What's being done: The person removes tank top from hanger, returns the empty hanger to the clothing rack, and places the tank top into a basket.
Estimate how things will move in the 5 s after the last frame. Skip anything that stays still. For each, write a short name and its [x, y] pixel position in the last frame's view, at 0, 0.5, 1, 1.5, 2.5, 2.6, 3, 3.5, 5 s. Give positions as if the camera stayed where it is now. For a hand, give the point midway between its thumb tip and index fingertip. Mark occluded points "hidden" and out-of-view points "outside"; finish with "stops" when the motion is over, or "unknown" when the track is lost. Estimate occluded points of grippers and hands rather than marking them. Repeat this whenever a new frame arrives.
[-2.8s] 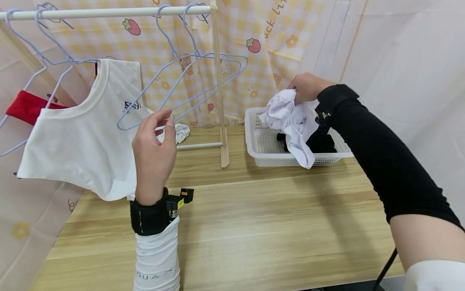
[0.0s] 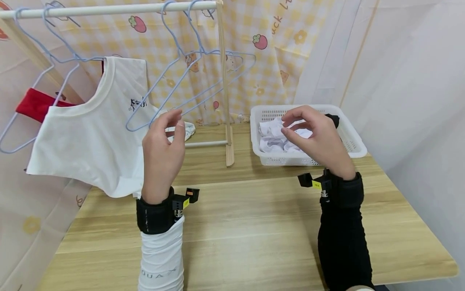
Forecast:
white printed tank top: [98, 136] [98, 136] [98, 136] [121, 131] [123, 126] [122, 126] [124, 142] [140, 160] [223, 164]
light blue wire hanger: [77, 71] [77, 71] [77, 71] [86, 68] [88, 61] [86, 55] [98, 87] [127, 124] [246, 132]
left hand: [177, 116] [144, 97] [78, 47] [73, 69] [70, 53] [68, 50] [81, 78] [108, 125] [230, 119]
right hand: [281, 126] [289, 124] [286, 125] [287, 125] [286, 125] [287, 125] [288, 125] [289, 126] [292, 122]

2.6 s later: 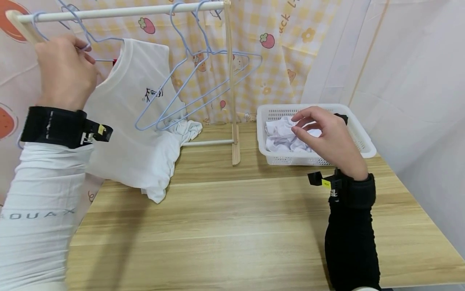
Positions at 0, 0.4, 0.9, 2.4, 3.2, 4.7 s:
white printed tank top: [131, 125] [133, 141] [148, 158] [228, 164] [243, 167] [236, 153]
light blue wire hanger: [98, 58] [109, 88] [136, 124] [250, 132] [258, 133] [172, 91]
left hand: [81, 53] [93, 79] [118, 124] [235, 119] [242, 121] [192, 114]
right hand: [292, 125] [294, 125] [294, 126] [297, 122] [306, 128] [329, 106]

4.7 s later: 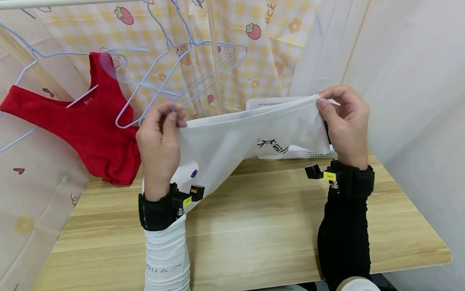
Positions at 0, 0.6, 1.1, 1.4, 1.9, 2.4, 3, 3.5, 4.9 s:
white printed tank top: [222, 150] [222, 171] [219, 173] [217, 173] [212, 172] stops
light blue wire hanger: [149, 85] [128, 83] [216, 95] [205, 100] [99, 81] [55, 98] [92, 105] [121, 82] [152, 76]
left hand: [174, 109] [166, 107] [168, 107] [152, 106] [69, 122] [6, 148] [66, 111] [102, 55] [133, 48]
right hand: [316, 98] [270, 123] [253, 152] [260, 148] [273, 140] [277, 138] stops

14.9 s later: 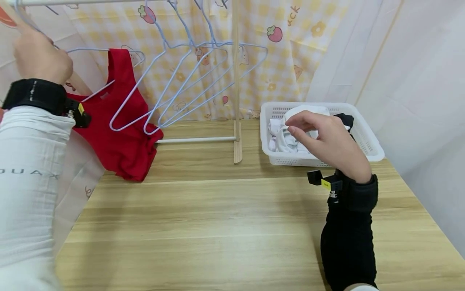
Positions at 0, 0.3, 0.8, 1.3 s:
light blue wire hanger: hidden [74, 75] [67, 64] [78, 74]

